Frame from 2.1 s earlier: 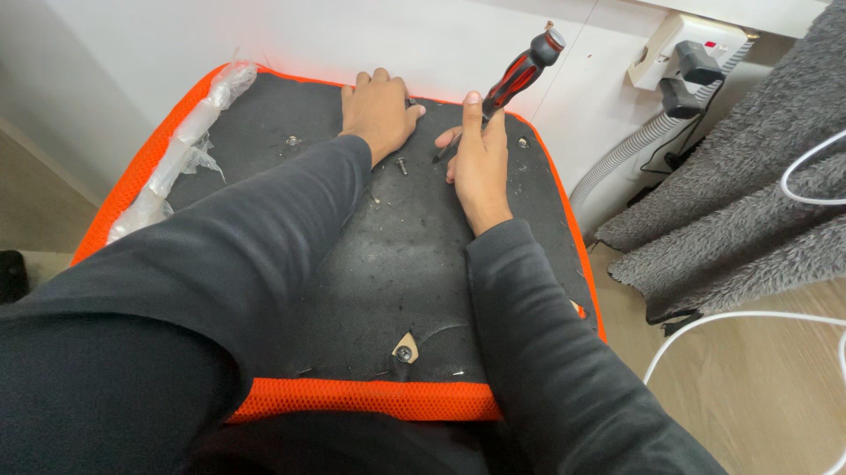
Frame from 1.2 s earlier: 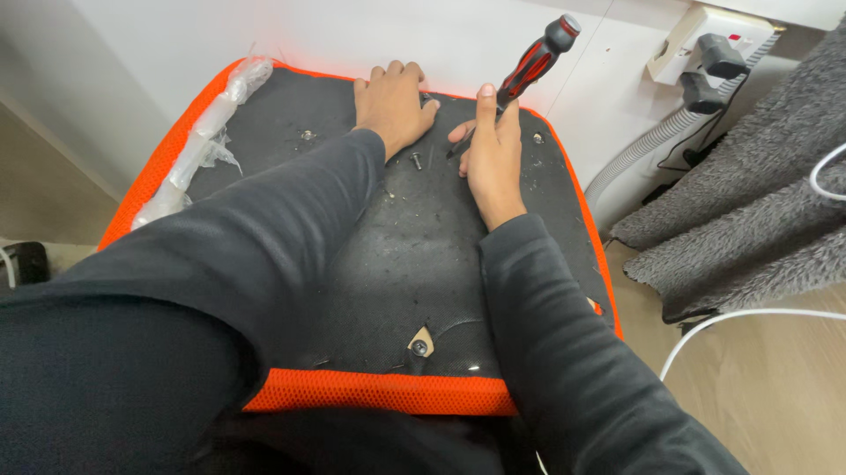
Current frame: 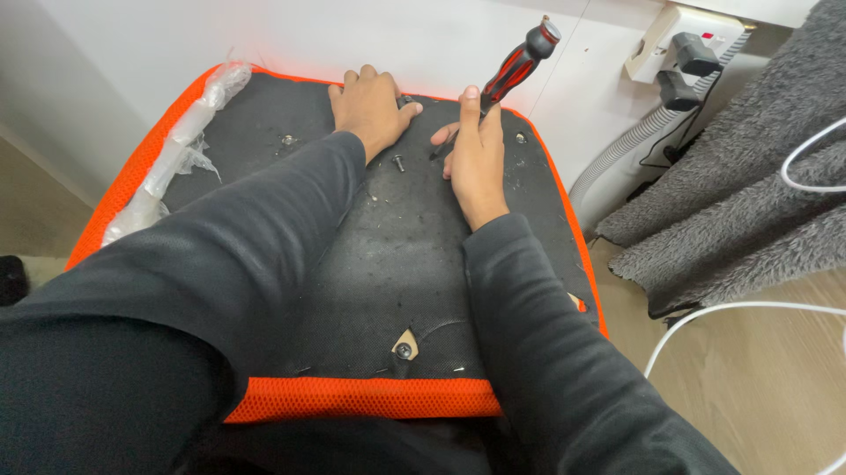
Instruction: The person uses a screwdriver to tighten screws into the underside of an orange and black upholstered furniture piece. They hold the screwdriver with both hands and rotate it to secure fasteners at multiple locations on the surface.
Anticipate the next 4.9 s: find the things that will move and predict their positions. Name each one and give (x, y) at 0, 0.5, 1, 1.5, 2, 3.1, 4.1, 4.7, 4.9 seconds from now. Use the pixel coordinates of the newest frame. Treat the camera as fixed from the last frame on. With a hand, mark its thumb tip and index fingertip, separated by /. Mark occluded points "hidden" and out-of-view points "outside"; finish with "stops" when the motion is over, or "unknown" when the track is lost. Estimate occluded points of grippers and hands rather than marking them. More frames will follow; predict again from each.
left hand: (412, 111)/(392, 102) (415, 107)/(386, 90) (415, 111)/(388, 96) (410, 106)/(398, 96) (409, 110)/(404, 99) (405, 103)/(407, 100) (406, 102)/(405, 97) (411, 111)/(409, 97) (405, 118)/(423, 101)

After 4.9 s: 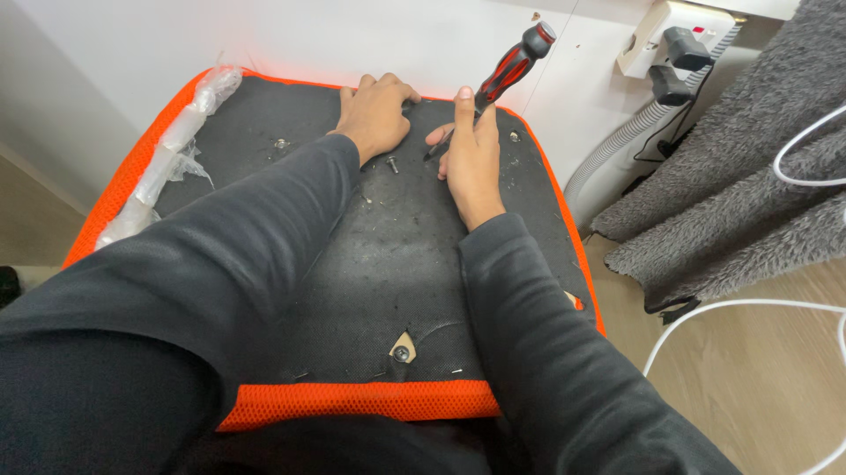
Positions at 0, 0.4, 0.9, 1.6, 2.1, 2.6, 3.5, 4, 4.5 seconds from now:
left hand: (398, 119)/(415, 102) (401, 114)/(409, 101) (401, 113)/(408, 104) (400, 110)/(408, 93) (399, 115)/(408, 101) (396, 119)/(406, 101) (406, 113)/(395, 89) stops
right hand: (467, 90)/(459, 106) (466, 90)/(458, 106) (467, 89)/(458, 106) (466, 89)/(458, 107) (467, 90)/(458, 109) (466, 88)/(459, 109) (468, 85)/(448, 101) (457, 87)/(435, 109) (463, 85)/(443, 110)

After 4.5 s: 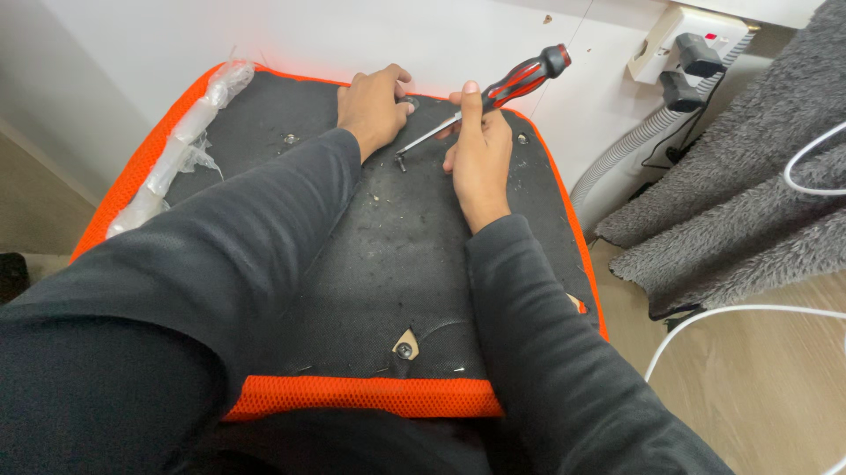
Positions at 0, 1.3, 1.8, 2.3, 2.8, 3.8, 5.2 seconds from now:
red and black screwdriver: (488, 100) (479, 126) (477, 126) (532, 122) (566, 121) (528, 100) (517, 89)
small dark screw: (400, 164) (400, 164) (400, 164) (406, 164) (406, 154) (409, 145) (467, 152)
left hand: (407, 109)/(405, 81) (380, 141)/(376, 124) (348, 115)/(341, 114) (407, 161)/(401, 152) (404, 161)/(393, 157) (405, 144)/(395, 144) (469, 145)/(476, 145)
right hand: (473, 84)/(452, 110) (451, 92)/(451, 105) (448, 89)/(448, 109) (522, 75)/(516, 92) (563, 99)/(608, 85) (515, 79)/(562, 53) (489, 85)/(515, 87)

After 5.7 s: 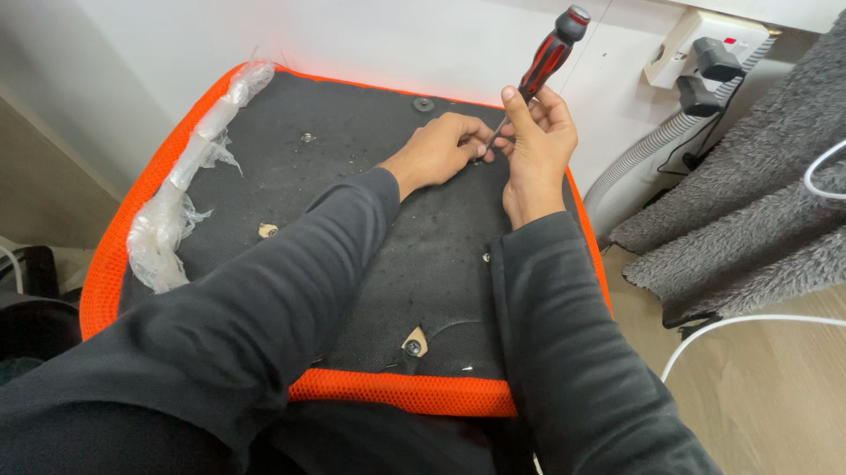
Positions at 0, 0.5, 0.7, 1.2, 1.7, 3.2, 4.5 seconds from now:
right hand: (508, 89)/(521, 87) (510, 91)/(521, 90) (510, 91)/(517, 88) (511, 88)/(512, 89) (506, 85)/(505, 97) (501, 88)/(510, 85) (496, 91)/(509, 84)

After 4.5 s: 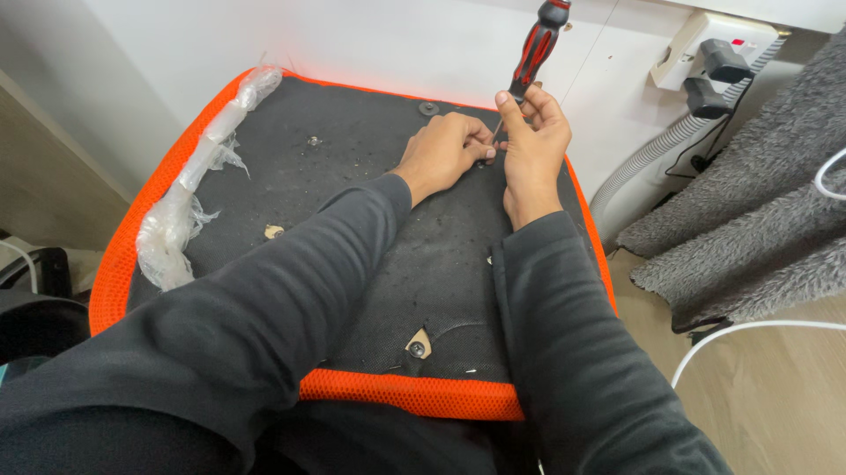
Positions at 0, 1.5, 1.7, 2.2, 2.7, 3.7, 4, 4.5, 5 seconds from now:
right hand: (501, 94)/(514, 87) (505, 90)/(516, 85) (503, 90)/(519, 91) (491, 89)/(495, 90) (508, 88)/(516, 87) (504, 91)/(523, 91) (502, 91)/(518, 89) (504, 92)/(520, 89) (506, 93)/(520, 82)

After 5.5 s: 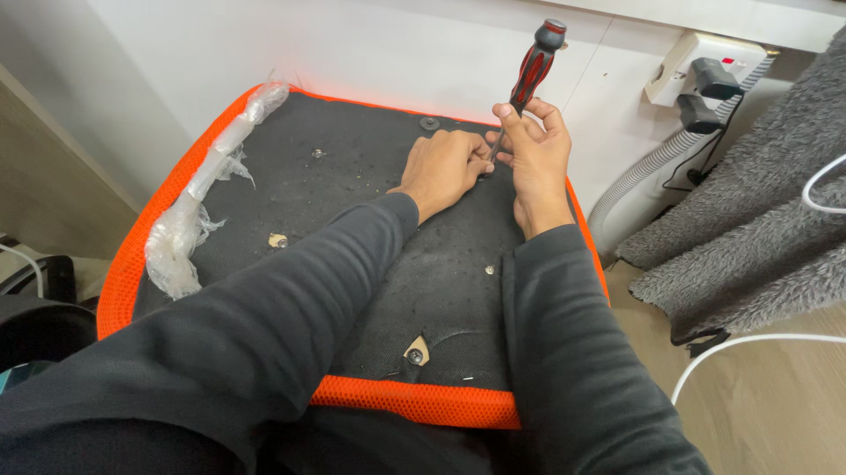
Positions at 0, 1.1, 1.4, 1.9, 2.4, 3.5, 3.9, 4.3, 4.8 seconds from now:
red and black screwdriver: (520, 99) (520, 97) (526, 103) (545, 112) (541, 109) (558, 109) (556, 109) (537, 106) (531, 105)
left hand: (493, 165)/(483, 166) (484, 160)/(494, 153) (489, 162)/(493, 160) (470, 175)/(488, 159) (474, 175)/(487, 165) (475, 176)/(487, 166) (480, 171)/(484, 166) (471, 162)/(485, 159) (479, 166)/(492, 159)
right hand: (502, 108)/(516, 104) (512, 108)/(514, 106) (507, 107)/(521, 108) (528, 104)/(517, 107) (521, 104)/(533, 110) (533, 106)/(553, 115) (534, 104)/(551, 113) (516, 106)/(534, 110) (509, 104)/(529, 106)

